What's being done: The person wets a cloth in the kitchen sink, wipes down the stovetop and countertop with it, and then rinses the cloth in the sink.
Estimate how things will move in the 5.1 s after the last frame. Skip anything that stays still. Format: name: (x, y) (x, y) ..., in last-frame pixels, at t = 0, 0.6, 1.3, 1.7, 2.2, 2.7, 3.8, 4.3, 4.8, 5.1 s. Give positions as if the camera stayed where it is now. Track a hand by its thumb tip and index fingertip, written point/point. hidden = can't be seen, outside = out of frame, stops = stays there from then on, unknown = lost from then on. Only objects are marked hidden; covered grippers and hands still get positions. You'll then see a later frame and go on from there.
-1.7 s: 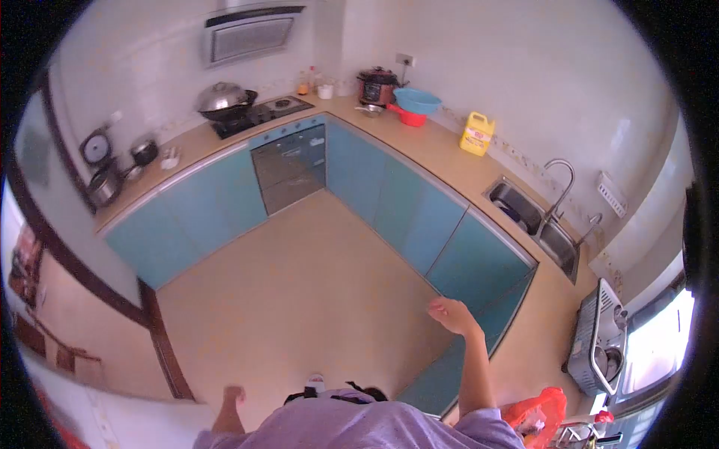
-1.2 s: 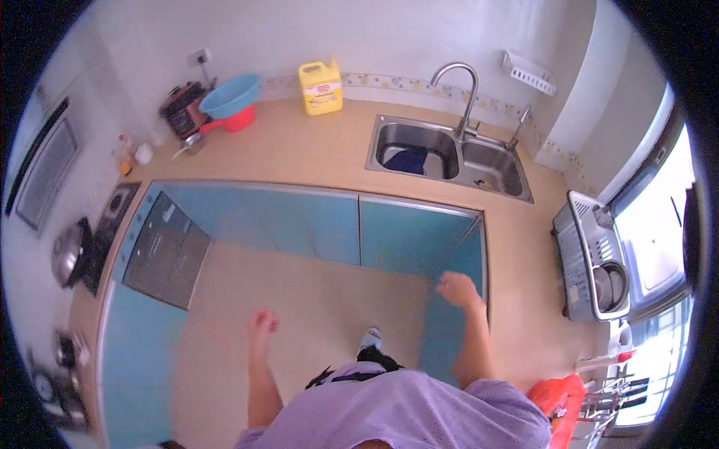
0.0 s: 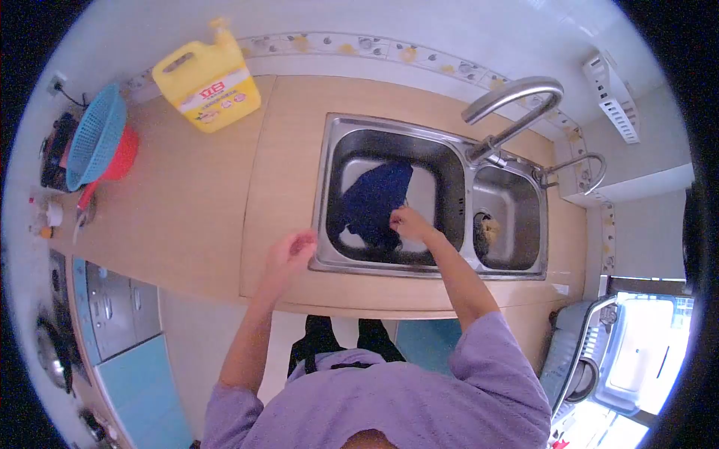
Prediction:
dark blue cloth: (374, 202) (411, 205) (428, 153) (415, 177) (389, 211) (425, 202) (383, 201) (422, 215) (395, 203) (401, 210)
left hand: (314, 247)/(313, 234) (378, 193)/(377, 186) (398, 72)/(401, 57) (368, 155)/(379, 146) (361, 252)/(358, 243) (447, 190)/(441, 185) (365, 243)/(361, 239) (363, 199)/(359, 192) (369, 180)/(367, 160) (381, 222)/(393, 186)
right hand: (392, 228)/(393, 225) (462, 183)/(465, 181) (504, 164)/(501, 156) (469, 173)/(471, 165) (410, 249)/(407, 245) (452, 213)/(451, 196) (407, 246)/(405, 241) (507, 225)/(509, 214) (446, 192)/(450, 183) (459, 236)/(461, 225)

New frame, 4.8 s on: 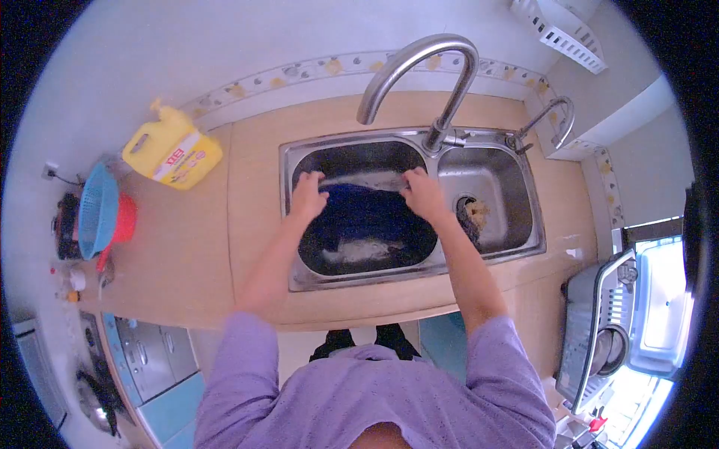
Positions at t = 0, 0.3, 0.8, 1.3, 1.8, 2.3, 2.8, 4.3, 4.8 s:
dark blue cloth: (363, 211) (380, 213) (381, 209) (334, 163) (326, 190) (346, 212) (384, 215) hidden (368, 214)
left hand: (328, 196)/(322, 178) (358, 231)/(361, 194) (354, 208)/(352, 195) (304, 113)/(325, 80) (305, 163)/(304, 150) (316, 180)/(342, 185) (398, 234)/(389, 212) (399, 213)/(397, 211) (305, 202)/(321, 195)
right hand: (403, 189)/(405, 178) (419, 231)/(420, 219) (445, 251)/(445, 240) (412, 248)/(410, 238) (352, 206)/(335, 204) (363, 195)/(340, 200) (384, 190)/(355, 203) (339, 234)/(332, 227) (398, 174)/(388, 173)

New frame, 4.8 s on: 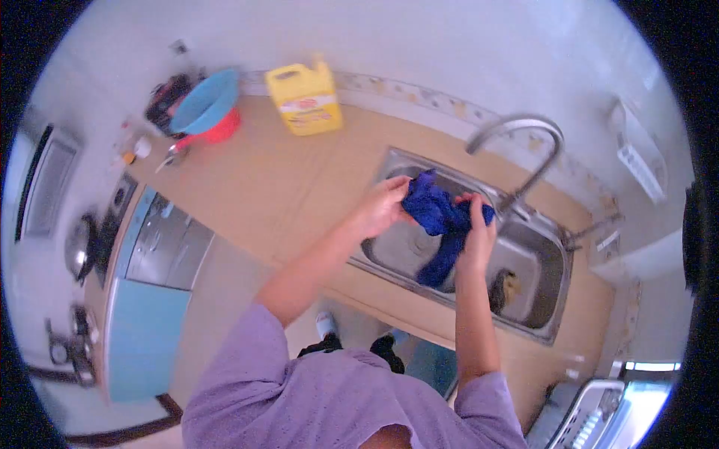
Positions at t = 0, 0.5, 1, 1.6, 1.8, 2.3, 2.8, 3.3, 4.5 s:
dark blue cloth: (440, 216) (174, 294) (133, 315) (112, 269) (106, 252) (79, 235) (109, 249) (99, 303) (136, 197)
left hand: (403, 181)/(415, 185) (187, 254)/(194, 244) (108, 329)/(108, 319) (105, 265)/(113, 270) (104, 270)/(105, 266) (72, 256)/(69, 252) (115, 271)/(111, 265) (133, 325)/(134, 326) (128, 269)/(129, 269)
right hand: (475, 198)/(468, 195) (147, 292)/(140, 288) (133, 262)/(136, 247) (107, 251)/(112, 253) (98, 233)/(101, 238) (76, 200)/(78, 202) (117, 256)/(111, 249) (105, 311)/(101, 309) (135, 189)/(136, 182)

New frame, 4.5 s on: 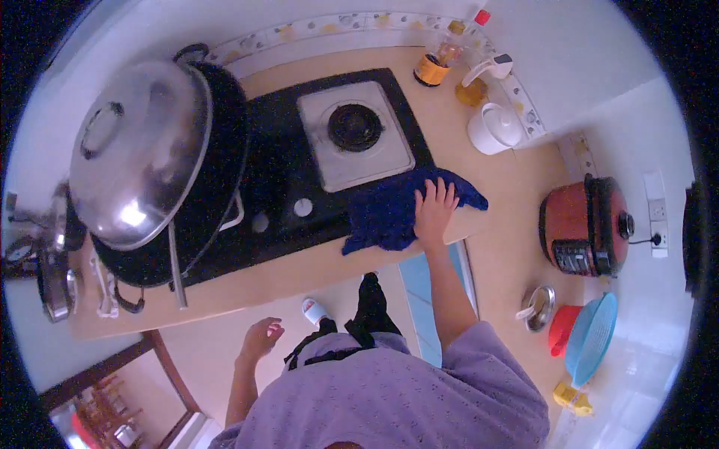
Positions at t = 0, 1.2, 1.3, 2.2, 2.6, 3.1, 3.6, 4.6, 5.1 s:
dark blue cloth: (402, 207) (413, 98) (396, 86) (282, 132) (270, 110) (317, 180) (257, 256) (316, 159) (282, 185)
left hand: (282, 332)/(279, 322) (339, 266)/(339, 253) (337, 267)/(337, 252) (305, 284)/(302, 268) (289, 312)/(285, 297) (287, 306)/(285, 290) (270, 327)/(268, 312) (283, 318)/(282, 304) (266, 332)/(264, 317)
right hand: (416, 191)/(428, 179) (401, 97)/(400, 78) (387, 84)/(382, 66) (295, 172)/(272, 159) (245, 152)/(237, 136) (343, 222)/(325, 208) (250, 295)/(232, 276) (322, 136)/(318, 125) (289, 233)/(287, 224)

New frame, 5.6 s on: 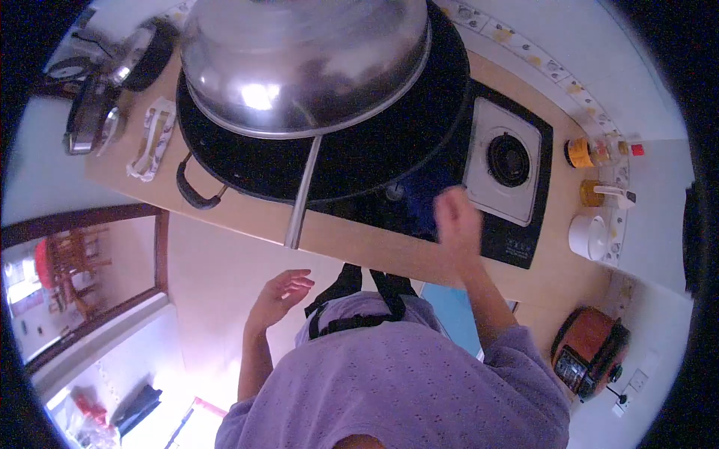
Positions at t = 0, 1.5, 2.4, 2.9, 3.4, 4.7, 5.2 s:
dark blue cloth: (427, 196) (397, 214) (455, 247) (549, 249) (512, 232) (536, 175) (523, 134)
left hand: (306, 291)/(310, 274) (315, 286)/(321, 271) (377, 224)/(392, 208) (533, 232)/(535, 194) (487, 233)/(504, 206) (541, 215)/(552, 194) (514, 174)/(523, 158)
right hand: (440, 201)/(444, 203) (414, 259)/(412, 239) (505, 276)/(505, 263) (571, 260)/(573, 245) (528, 230)/(545, 214) (545, 163)/(549, 144) (504, 116)/(497, 106)

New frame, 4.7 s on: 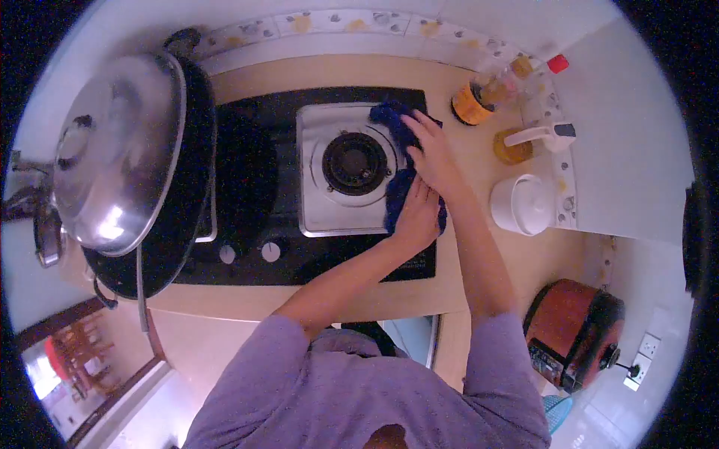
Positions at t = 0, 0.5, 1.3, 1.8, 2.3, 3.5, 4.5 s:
dark blue cloth: (407, 166) (377, 123) (384, 122) (324, 222) (342, 244) (340, 216) (412, 219)
left hand: (432, 211)/(437, 180) (347, 190)/(351, 166) (317, 125)/(322, 117) (313, 133)/(314, 125) (318, 185)/(316, 174) (291, 196)/(289, 190) (400, 208)/(397, 195)
right hand: (416, 145)/(412, 121) (345, 115)/(331, 108) (399, 111)/(398, 97) (339, 281)/(322, 252) (382, 311)/(365, 300) (310, 221)/(299, 193) (418, 198)/(412, 181)

